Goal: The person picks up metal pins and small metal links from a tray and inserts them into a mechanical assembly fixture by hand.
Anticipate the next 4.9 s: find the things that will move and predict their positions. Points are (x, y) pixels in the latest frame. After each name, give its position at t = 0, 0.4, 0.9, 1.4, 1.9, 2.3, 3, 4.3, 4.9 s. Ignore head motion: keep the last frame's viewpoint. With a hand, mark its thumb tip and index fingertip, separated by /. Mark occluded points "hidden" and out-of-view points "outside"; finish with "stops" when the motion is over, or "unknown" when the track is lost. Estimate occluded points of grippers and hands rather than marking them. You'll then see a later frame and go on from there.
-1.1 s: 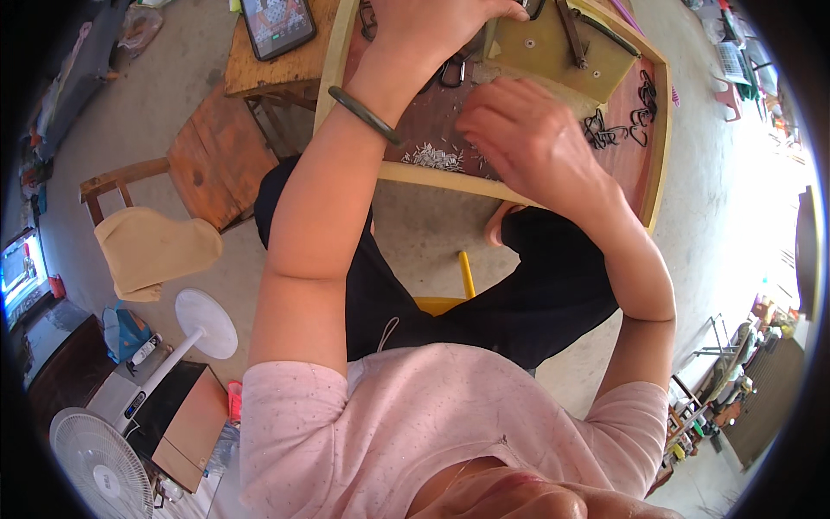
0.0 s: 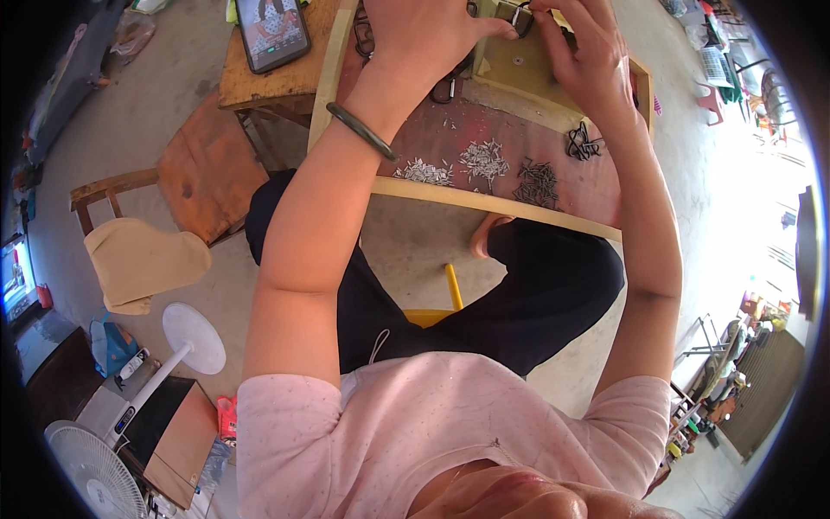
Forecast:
left hand: (502, 20)/outside (500, 17)/outside (500, 17)/outside (499, 17)/outside (505, 22)/outside (504, 26)/outside outside (517, 105)/(519, 88) (518, 104)/(519, 93)
right hand: (550, 12)/(551, 4) (536, 8)/(532, 0) (536, 9)/(534, 6) (534, 7)/outside (532, 3)/outside (538, 17)/(541, 6) (380, 148)/(378, 143) (546, 114)/(539, 110) (534, 146)/(536, 145)

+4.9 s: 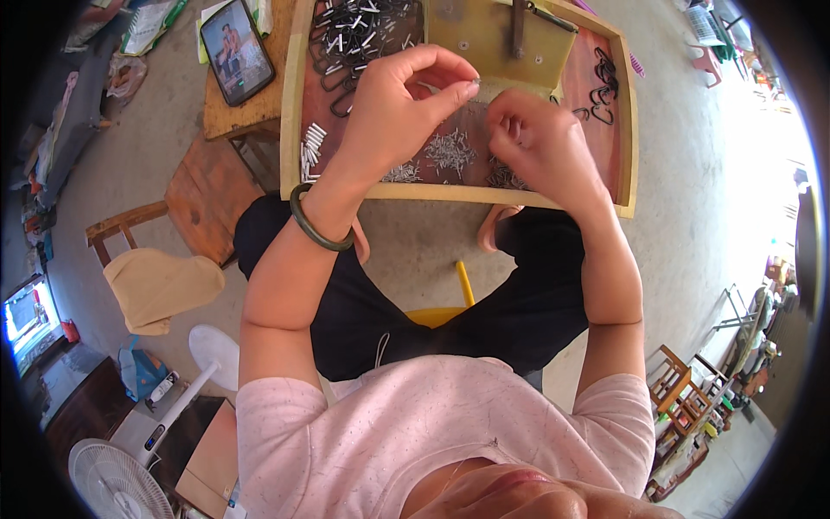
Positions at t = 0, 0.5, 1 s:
small silver metal link: (475, 82) (490, 91) (481, 88)
left hand: (469, 88)/(469, 77) (484, 98)/(486, 87) (476, 93)/(477, 88)
right hand: (499, 128)/(501, 126) (502, 82)/(495, 78) (490, 89)/(489, 75)

